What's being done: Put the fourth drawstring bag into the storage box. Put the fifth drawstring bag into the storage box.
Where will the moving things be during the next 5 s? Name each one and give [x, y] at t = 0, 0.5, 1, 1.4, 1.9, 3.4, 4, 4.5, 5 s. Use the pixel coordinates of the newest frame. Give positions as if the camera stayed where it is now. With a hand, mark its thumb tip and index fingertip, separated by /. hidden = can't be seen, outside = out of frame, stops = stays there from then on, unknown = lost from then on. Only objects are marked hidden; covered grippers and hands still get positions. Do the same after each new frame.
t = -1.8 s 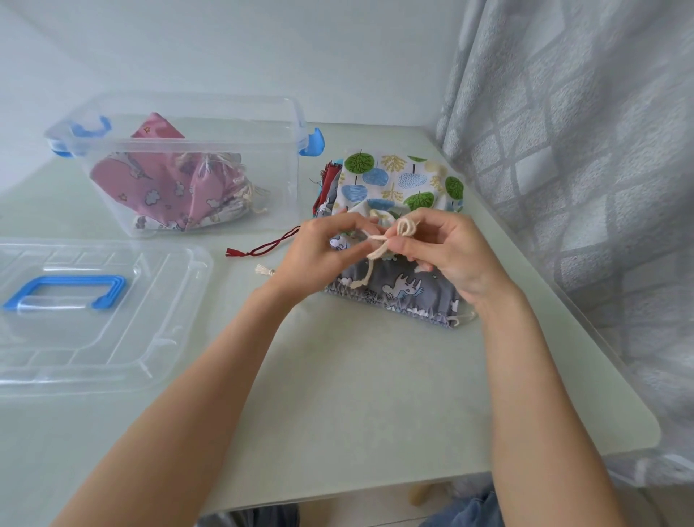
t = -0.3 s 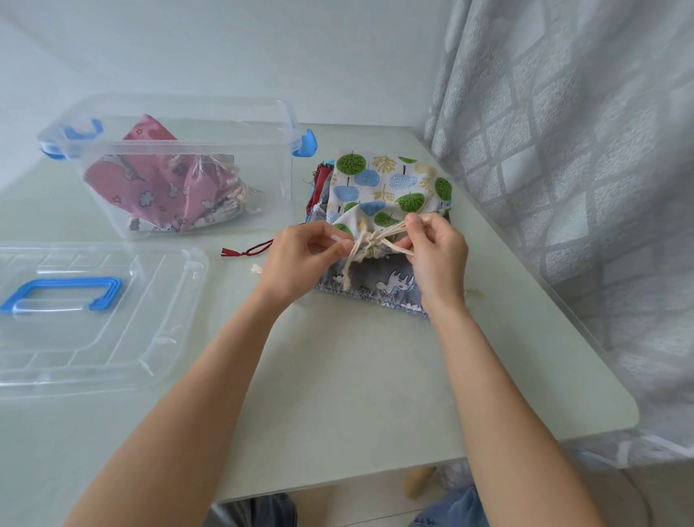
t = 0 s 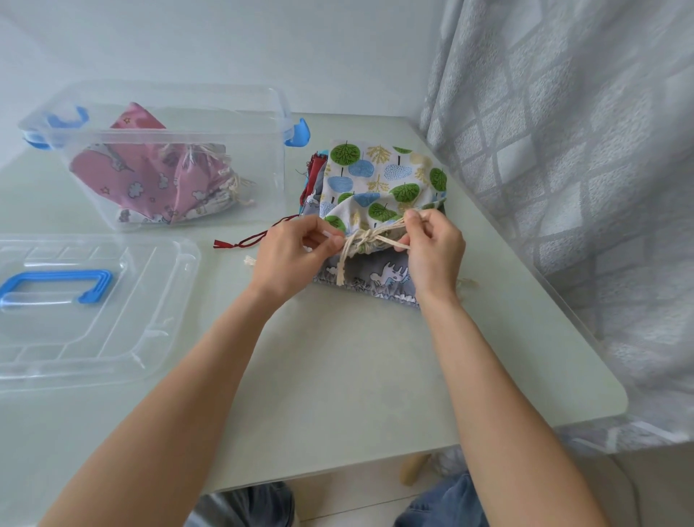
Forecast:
white tree-print drawstring bag: [382, 190] [382, 184] [382, 189] [382, 195] [387, 189] [386, 200] [189, 1] [186, 169] [186, 169]
left hand: [341, 237]/[342, 241] [336, 229]/[342, 229] [314, 234]/[318, 230] [335, 217]/[341, 192] [356, 267]/[355, 219] [350, 196]/[325, 190] [123, 9]/outside [105, 83]/[91, 73] [291, 198]/[298, 186]
right hand: [410, 210]/[402, 225] [386, 221]/[384, 237] [402, 223]/[398, 233] [422, 202]/[407, 194] [353, 256]/[359, 227] [391, 167]/[402, 142] outside [177, 101]/[188, 81] [335, 185]/[326, 188]

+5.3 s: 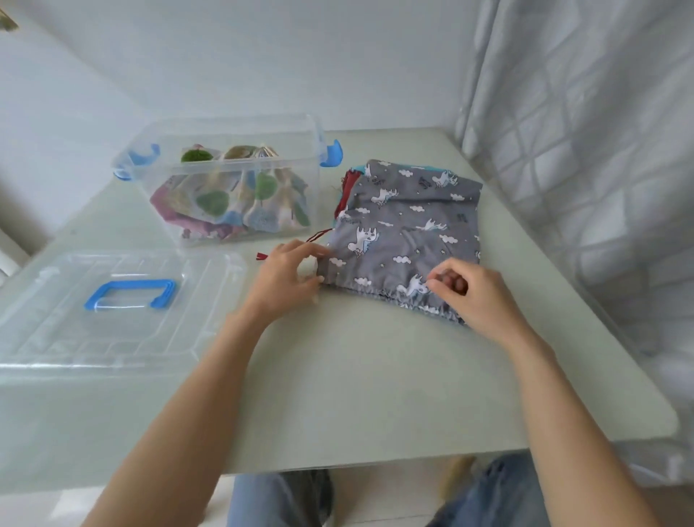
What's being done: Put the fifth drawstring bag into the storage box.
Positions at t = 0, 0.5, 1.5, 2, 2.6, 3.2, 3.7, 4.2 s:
gray unicorn-print drawstring bag: [403, 237] [406, 236] [404, 215] [400, 217] [409, 211] [404, 213] [409, 206] [410, 201]
left hand: [312, 279]/[329, 256] [304, 277]/[305, 273] [269, 230]/[260, 242] [337, 267]/[326, 266] [324, 260]/[293, 279] [310, 246]/[317, 231] [326, 200]/[326, 196] [340, 237]/[346, 228]
right hand: [428, 284]/[429, 284] [456, 318]/[465, 315] [504, 218]/[503, 233] [425, 243]/[434, 258] [451, 248]/[481, 265] [452, 224]/[443, 222] [302, 264]/[305, 248] [352, 226]/[348, 233]

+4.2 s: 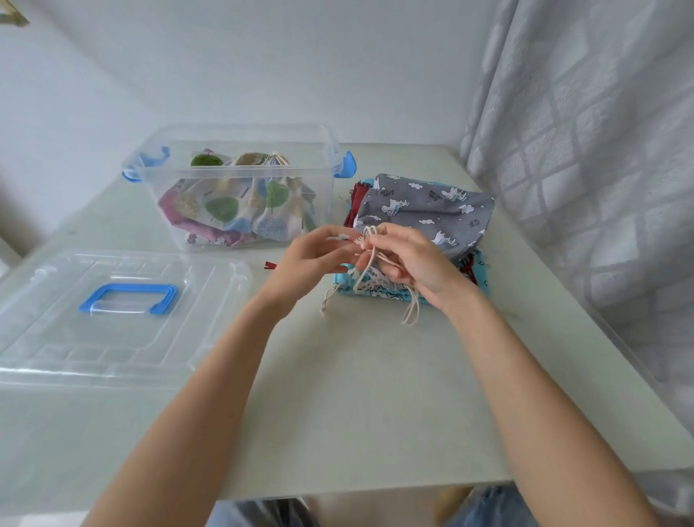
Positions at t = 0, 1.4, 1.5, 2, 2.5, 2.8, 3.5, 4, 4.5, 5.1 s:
gray unicorn-print drawstring bag: [423, 215] [421, 211] [418, 210] [410, 220] [402, 222] [410, 225] [412, 225] [404, 228] [411, 207] [406, 216]
left hand: [355, 248]/[362, 239] [365, 271]/[369, 266] [350, 253]/[353, 251] [302, 233]/[298, 239] [347, 270]/[341, 271] [347, 274]/[341, 277] [345, 266]/[343, 271] [329, 265]/[331, 269] [351, 263]/[348, 273] [358, 273]/[367, 259]
right hand: [368, 237]/[365, 245] [369, 252]/[372, 239] [380, 240]/[383, 234] [429, 220]/[425, 222] [440, 223]/[449, 211] [468, 246]/[465, 247] [396, 285]/[400, 298] [417, 286]/[418, 294] [373, 220]/[363, 226] [366, 256]/[365, 251]

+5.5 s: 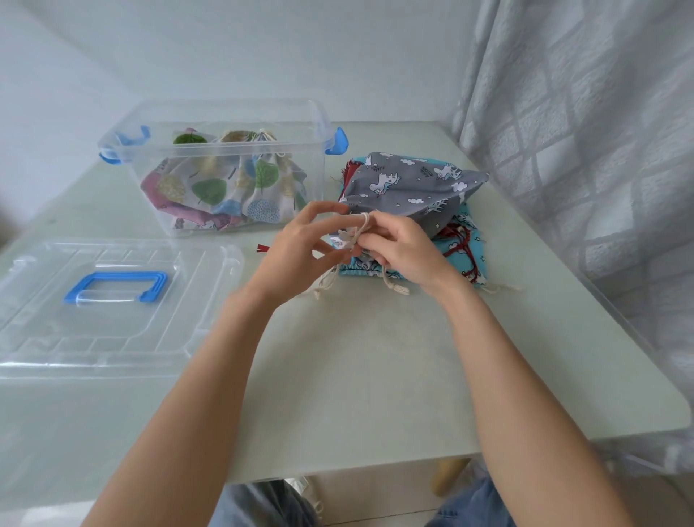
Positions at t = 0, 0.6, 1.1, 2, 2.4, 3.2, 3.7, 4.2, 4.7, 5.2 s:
gray unicorn-print drawstring bag: [410, 191] [408, 191] [416, 188] [425, 192] [421, 190] [419, 190] [416, 190] [416, 193] stops
left hand: [350, 252]/[366, 217] [353, 229]/[354, 224] [371, 244]/[368, 220] [402, 239]/[397, 243] [398, 234]/[388, 241] [399, 237]/[393, 237] [393, 225]/[402, 217] [381, 231]/[380, 225] [381, 229]/[386, 225] [359, 214]/[370, 215]
right hand: [355, 238]/[352, 239] [362, 226]/[361, 239] [374, 216]/[369, 221] [409, 238]/[415, 230] [406, 227]/[406, 225] [410, 226]/[409, 222] [411, 221]/[418, 221] [398, 235]/[405, 233] [404, 234]/[410, 231] [417, 223]/[420, 214]

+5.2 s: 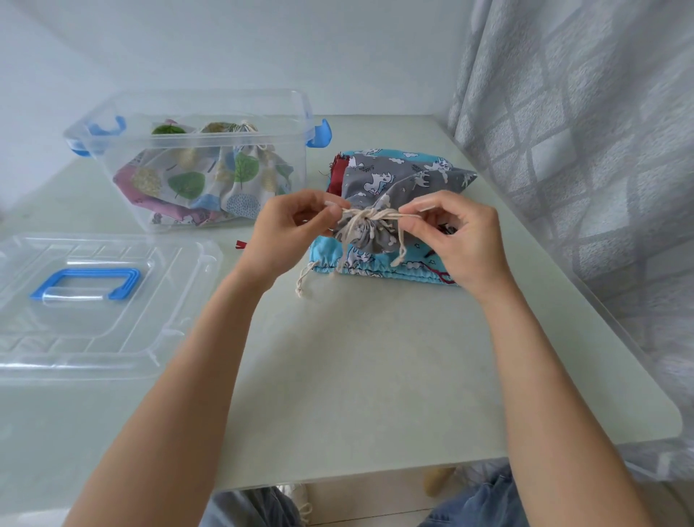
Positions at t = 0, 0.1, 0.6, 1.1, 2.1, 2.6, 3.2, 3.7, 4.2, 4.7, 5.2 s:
gray unicorn-print drawstring bag: [397, 190] [396, 189] [398, 190] [398, 192] [424, 204] [420, 183] [437, 179] [440, 179] [440, 154] [198, 26] [206, 159]
left hand: [337, 209]/[348, 209] [331, 207]/[341, 211] [328, 227]/[333, 230] [328, 219]/[332, 210] [387, 265]/[399, 260] [390, 181]/[352, 155] [385, 163]/[387, 145] [374, 150]/[370, 126] [364, 156]/[361, 105] [117, 63]/[143, 31] [117, 92]/[131, 84]
right hand: [397, 219]/[399, 209] [400, 225]/[399, 210] [402, 229]/[404, 222] [405, 232]/[409, 229] [398, 326]/[408, 237] [415, 154]/[427, 149] [430, 174]/[438, 150] [436, 155]/[425, 138] [440, 96]/[433, 97] outside [195, 109]/[202, 119]

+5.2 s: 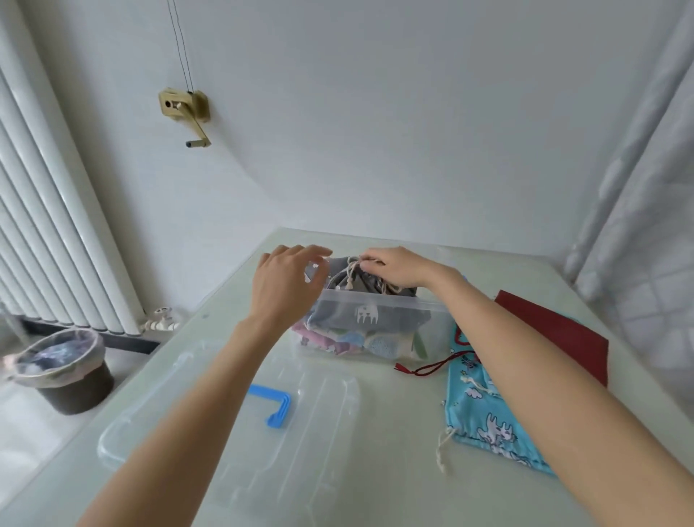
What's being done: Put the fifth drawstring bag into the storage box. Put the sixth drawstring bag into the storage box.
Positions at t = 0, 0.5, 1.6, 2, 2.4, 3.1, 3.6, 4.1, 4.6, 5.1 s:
red satin drawstring bag: [548, 335] [548, 335] [549, 353] [517, 368] [510, 375] [510, 387] [510, 400] [508, 397] [514, 380] [514, 385]
left hand: [323, 258]/[331, 251] [361, 252]/[363, 239] [474, 365]/[485, 339] [472, 413]/[473, 388] [450, 392]/[448, 411] [427, 384]/[426, 397] [428, 382]/[423, 399] [427, 387]/[425, 404] [396, 357]/[402, 372] [397, 352]/[401, 368]
right hand: [362, 263]/[360, 265] [374, 254]/[370, 245] [584, 401]/[581, 388] [602, 406]/[580, 388] [581, 424]/[578, 396] [592, 404]/[591, 412] [568, 462]/[577, 456] [555, 444]/[556, 441] [601, 403]/[598, 418] [592, 399]/[596, 419]

